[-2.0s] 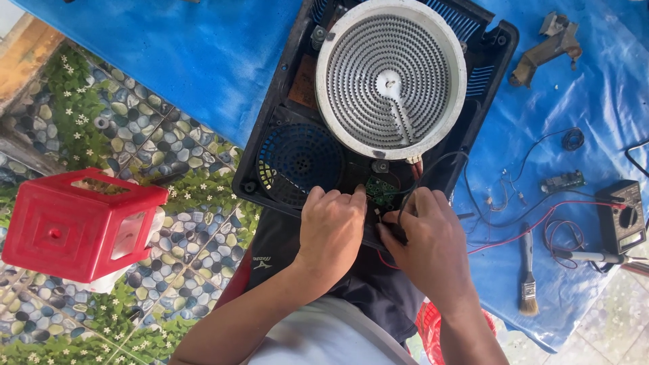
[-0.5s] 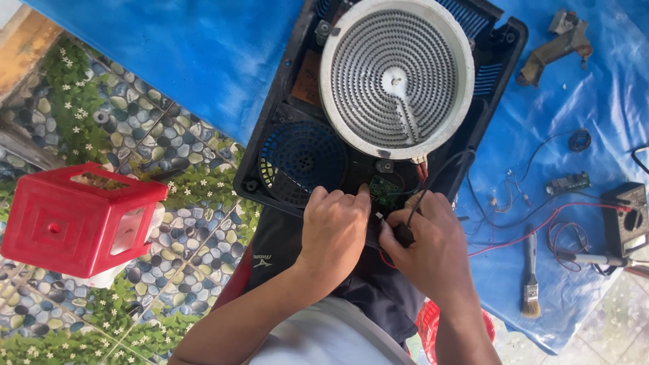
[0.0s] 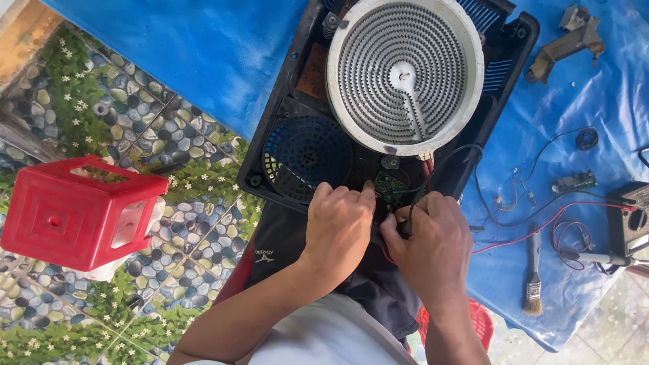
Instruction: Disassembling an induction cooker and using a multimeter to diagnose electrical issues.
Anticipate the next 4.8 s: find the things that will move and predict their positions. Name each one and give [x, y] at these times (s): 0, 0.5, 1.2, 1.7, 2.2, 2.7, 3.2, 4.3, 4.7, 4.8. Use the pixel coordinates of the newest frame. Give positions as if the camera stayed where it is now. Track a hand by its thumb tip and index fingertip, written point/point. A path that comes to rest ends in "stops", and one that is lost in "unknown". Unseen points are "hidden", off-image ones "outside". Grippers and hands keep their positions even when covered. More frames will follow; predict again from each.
black multimeter probe: [405, 229] [404, 227] [406, 226] [407, 226] [408, 217] [422, 220] [438, 224] [422, 240] stops
right hand: [393, 212]/[407, 226] [394, 212]/[408, 224] [399, 212]/[402, 222] [400, 209]/[402, 222] [399, 208]/[405, 202] [403, 215]/[409, 202] [426, 221]/[419, 202] [402, 228]/[403, 218] stops

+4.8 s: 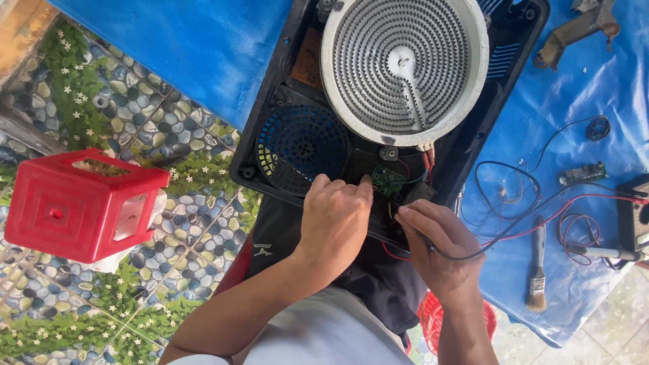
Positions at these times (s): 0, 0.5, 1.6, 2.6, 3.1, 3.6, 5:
black multimeter probe: [421, 236] [425, 238] [422, 236] [424, 233] [460, 238] [468, 226] [432, 207]
left hand: [354, 196]/[367, 181] [355, 193]/[365, 183] [367, 190]/[363, 199] [354, 200]/[366, 196] [350, 204]/[368, 190] [343, 205]/[367, 177] [373, 211]/[395, 195]
right hand: [399, 219]/[403, 213] [400, 219]/[406, 215] [399, 217]/[406, 214] [402, 216]/[410, 214] [436, 226]/[442, 226] [454, 219]/[458, 216] [411, 220]/[432, 182]

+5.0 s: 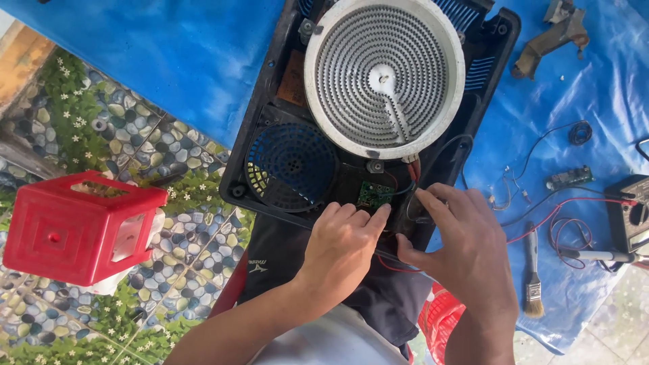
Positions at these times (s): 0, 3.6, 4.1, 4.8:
black multimeter probe: [421, 217] [494, 241] [538, 245] [525, 241]
right hand: [402, 230]/[419, 192] [480, 225]/[493, 213] [535, 221]/[536, 221] [509, 237]/[523, 228]

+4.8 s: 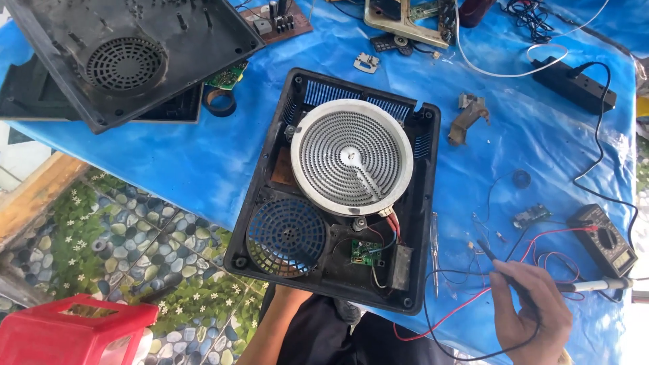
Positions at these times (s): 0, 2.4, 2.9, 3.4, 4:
black multimeter probe: [507, 277] [417, 345] [406, 341] [367, 302] [329, 264]
thin clear tester screwdriver: [435, 253] [435, 253] [435, 253] [435, 253] [474, 218]
right hand: [493, 277]/[500, 265] [395, 344]/[381, 330] [386, 347]/[382, 330] [447, 269]/[458, 255] [471, 238]/[471, 232]

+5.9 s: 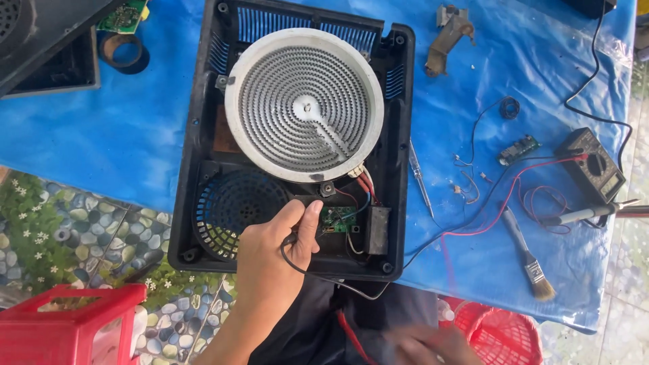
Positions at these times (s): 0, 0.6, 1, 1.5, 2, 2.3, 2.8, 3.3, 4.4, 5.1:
black multimeter probe: [294, 235] [298, 234] [296, 232] [297, 237] [287, 240] [291, 235] [287, 235] [288, 230] [271, 236] [259, 254]
red multimeter probe: [350, 333] [408, 334] [465, 336] [379, 237] [365, 226] [357, 218] [365, 220] [397, 213] [351, 241] [355, 224]
left hand: [317, 209]/[301, 241] [321, 208]/[302, 244] [321, 210]/[304, 244] [322, 210]/[305, 242] [308, 213]/[296, 245] [311, 208]/[289, 243] [306, 207]/[288, 247] [285, 214]/[286, 251] [268, 224]/[268, 257] [278, 221]/[264, 258]

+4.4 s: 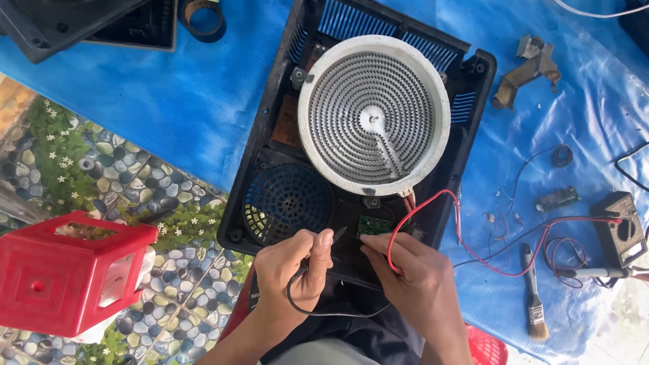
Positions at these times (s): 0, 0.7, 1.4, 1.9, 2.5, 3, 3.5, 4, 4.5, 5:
black multimeter probe: [324, 246] [310, 260] [313, 242] [314, 244] [314, 246] [315, 243] [311, 245] [310, 247] [318, 258] [322, 250]
red multimeter probe: [393, 264] [400, 249] [409, 288] [398, 283] [389, 262] [386, 258] [373, 269] [374, 268] [382, 249] [385, 259]
left hand: [326, 237]/[317, 264] [334, 234]/[313, 263] [318, 233]/[320, 250] [320, 232]/[317, 253] [319, 233]/[316, 256] [320, 232]/[315, 253] [319, 229]/[316, 250] [319, 229]/[311, 253] [339, 232]/[322, 256] [336, 226]/[329, 242]
right hand: [364, 253]/[363, 241] [377, 227]/[374, 221] [378, 269]/[371, 263] [372, 274]/[370, 259] [359, 253]/[378, 242] [356, 239]/[378, 240] [366, 252]/[358, 246] [354, 244]/[364, 253] [357, 239]/[372, 224] [358, 244]/[355, 231]

